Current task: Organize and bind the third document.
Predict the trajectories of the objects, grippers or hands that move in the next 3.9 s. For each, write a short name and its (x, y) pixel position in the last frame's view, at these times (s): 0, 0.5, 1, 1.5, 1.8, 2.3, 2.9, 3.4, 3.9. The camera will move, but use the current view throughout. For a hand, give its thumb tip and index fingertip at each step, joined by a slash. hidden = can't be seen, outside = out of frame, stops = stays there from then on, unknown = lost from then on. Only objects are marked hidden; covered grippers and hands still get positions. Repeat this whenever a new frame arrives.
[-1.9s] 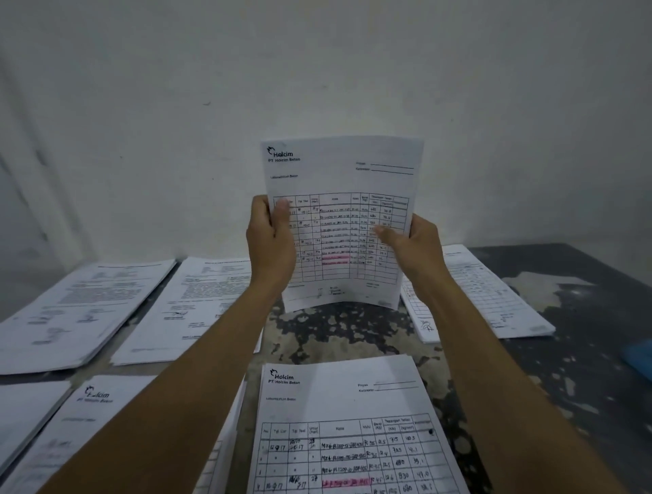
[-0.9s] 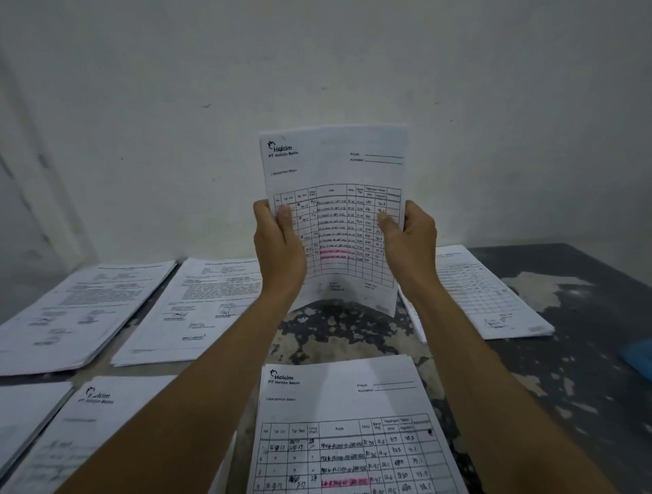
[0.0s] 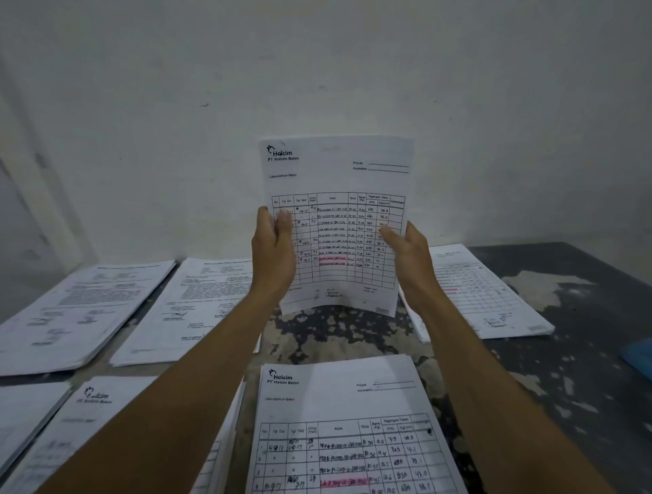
stack of Holcim table forms with two pink highlighted rows: (335, 224) (337, 224) (354, 221) (436, 243) (521, 279) (600, 350) (635, 364) (651, 373) outside
blue hole punch with cream lever: (641, 359) (641, 359) (641, 359) (641, 359) (641, 359) outside outside outside outside
left hand: (285, 209)/(284, 229) (284, 202)/(282, 219) (292, 184)/(299, 191) (373, 195)/(376, 215) (451, 224)/(458, 234) (521, 291)/(529, 291) (551, 312)/(546, 314) (563, 327)/(547, 324) (565, 331)/(549, 328)
right hand: (384, 224)/(381, 217) (388, 219)/(381, 213) (413, 211)/(403, 202) (527, 218)/(521, 228) outside outside outside outside outside

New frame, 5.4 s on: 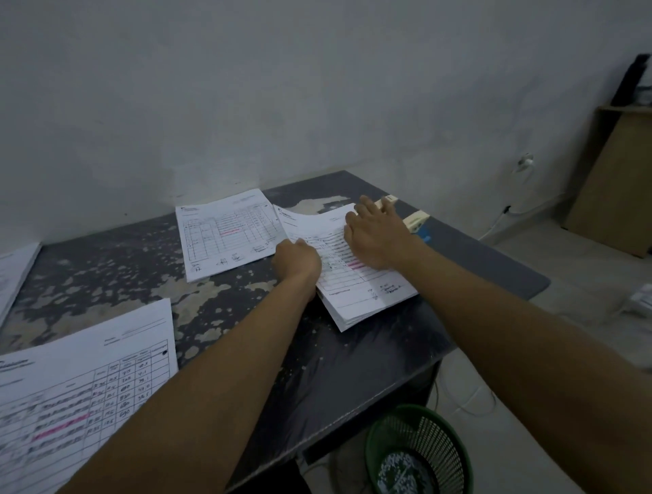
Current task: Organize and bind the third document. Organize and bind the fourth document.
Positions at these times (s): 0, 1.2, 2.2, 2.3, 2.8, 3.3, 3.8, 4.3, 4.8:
stack of Holcim table forms with two pink highlighted rows: (346, 262) (319, 246) (79, 257) (80, 257) (86, 266) (70, 278) stops
blue hole punch with cream lever: (411, 226) (391, 235) (399, 241) (399, 241) (399, 241) (399, 241) hidden hidden hidden
left hand: (296, 241)/(293, 246) (256, 223)/(263, 229) (30, 225)/(41, 234) (34, 228)/(43, 237) (56, 247)/(56, 257) (44, 252)/(33, 251) outside outside outside
right hand: (349, 226)/(354, 215) (353, 188)/(359, 197) (157, 230)/(161, 231) (155, 234)/(159, 234) (155, 247)/(155, 243) (142, 246)/(133, 243) (48, 270)/(43, 273) outside outside

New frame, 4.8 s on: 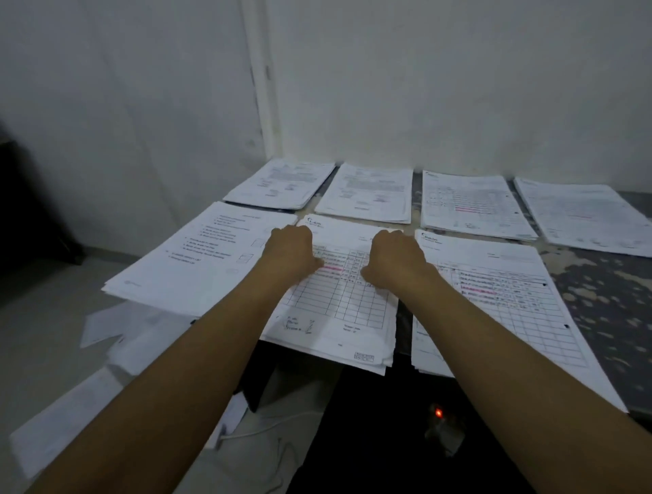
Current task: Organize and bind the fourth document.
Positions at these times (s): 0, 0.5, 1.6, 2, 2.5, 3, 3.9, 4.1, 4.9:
stack of Holcim table forms with one pink highlighted row: (337, 282) (337, 281) (340, 249) (330, 167) (327, 178) (327, 181) (327, 178) (326, 177) (329, 183)
left hand: (325, 262)/(304, 248) (327, 260)/(297, 237) (313, 213)/(277, 206) (271, 132)/(252, 132) (258, 133)/(252, 142) (254, 153)/(256, 159) (259, 155)/(261, 161) (260, 153)/(262, 159) (262, 153)/(266, 156)
right hand: (372, 269)/(380, 263) (363, 276)/(383, 259) (365, 241)/(377, 218) (364, 160)/(388, 144) (370, 170)/(382, 152) (377, 188)/(373, 174) (376, 177)/(381, 169) (384, 159)/(392, 145) (379, 94)/(420, 5)

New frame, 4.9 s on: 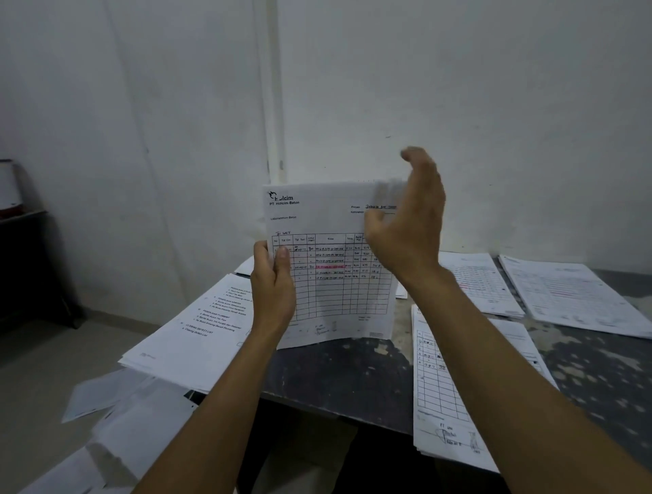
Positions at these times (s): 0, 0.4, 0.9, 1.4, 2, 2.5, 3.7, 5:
stack of Holcim table forms with one pink highlighted row: (334, 265) (333, 267) (336, 264) (343, 250) (426, 235) (553, 253) outside outside
left hand: (281, 245)/(283, 247) (281, 247)/(284, 249) (280, 244)/(286, 250) (292, 231)/(293, 236) (367, 205)/(376, 213) (489, 215)/(498, 227) (649, 306)/outside outside
right hand: (376, 208)/(403, 154) (352, 217)/(350, 184) (373, 263)/(371, 256) (390, 242)/(384, 235) (488, 218)/(473, 217) (636, 230)/(619, 241) outside outside

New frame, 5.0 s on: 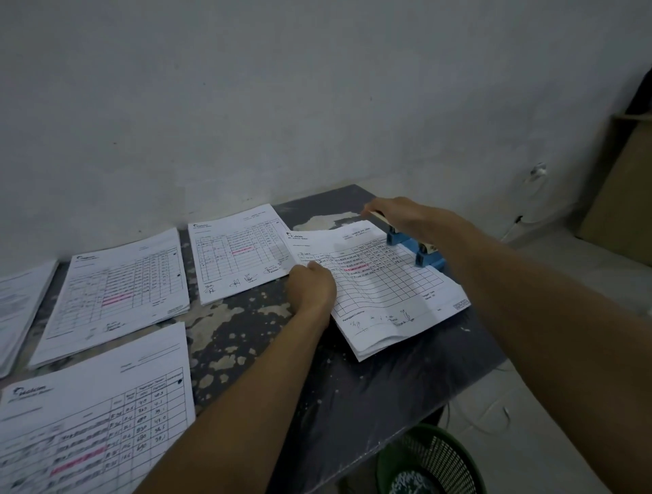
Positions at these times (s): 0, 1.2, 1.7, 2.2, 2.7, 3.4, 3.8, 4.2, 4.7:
stack of Holcim table forms with one pink highlighted row: (373, 282) (373, 282) (368, 284) (367, 284) (366, 285) (371, 283) (360, 283) (312, 277) (150, 278)
blue hole punch with cream lever: (415, 245) (414, 247) (419, 247) (422, 248) (426, 249) (416, 247) (415, 249) (390, 261) (390, 261)
left hand: (308, 261)/(310, 271) (304, 264)/(312, 276) (303, 263)/(313, 275) (303, 264)/(311, 274) (302, 262)/(307, 271) (305, 264)/(308, 276) (293, 259)/(298, 272) (239, 240)/(252, 256) outside/(22, 274)
right hand: (367, 206)/(371, 222) (366, 210)/(372, 226) (364, 221)/(365, 238) (366, 230)/(365, 242) (357, 250)/(362, 236) (362, 222)/(371, 230) (355, 215)/(366, 227) (331, 198)/(336, 190) (206, 220)/(219, 256)

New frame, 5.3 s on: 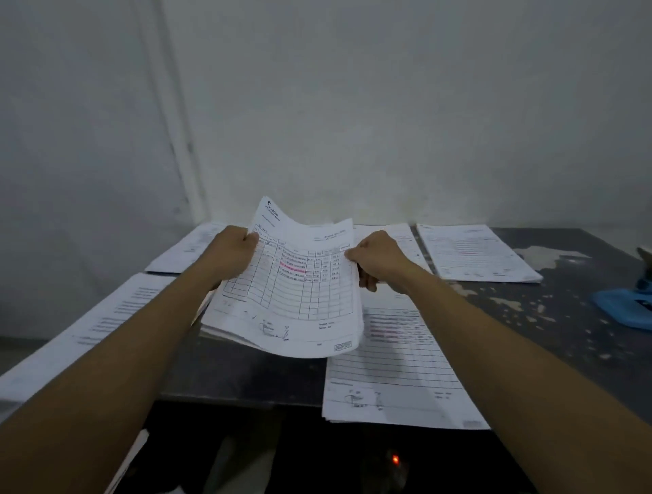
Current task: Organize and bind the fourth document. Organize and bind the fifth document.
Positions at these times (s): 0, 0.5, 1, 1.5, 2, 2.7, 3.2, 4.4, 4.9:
stack of Holcim table forms with one pink highlighted row: (295, 280) (257, 335) (261, 341) stops
stack of signed text documents with a printed border: (295, 247) (295, 247) (295, 247) (295, 247) (295, 247) (296, 249) (292, 245) (287, 198) (287, 204)
left hand: (253, 230)/(252, 251) (225, 283)/(220, 294) (217, 312)/(212, 315) (233, 269)/(230, 272) (271, 248)/(264, 252) (275, 257)/(261, 250) (277, 255)/(262, 248) (243, 171)/(246, 177) (241, 185)/(245, 192)
right hand: (350, 256)/(355, 270) (312, 312)/(309, 315) (317, 319)/(312, 321) (305, 270)/(308, 266) (314, 254)/(317, 252) (312, 259)/(316, 251) (306, 237)/(308, 236) (307, 196)/(312, 186) (310, 205)/(315, 196)

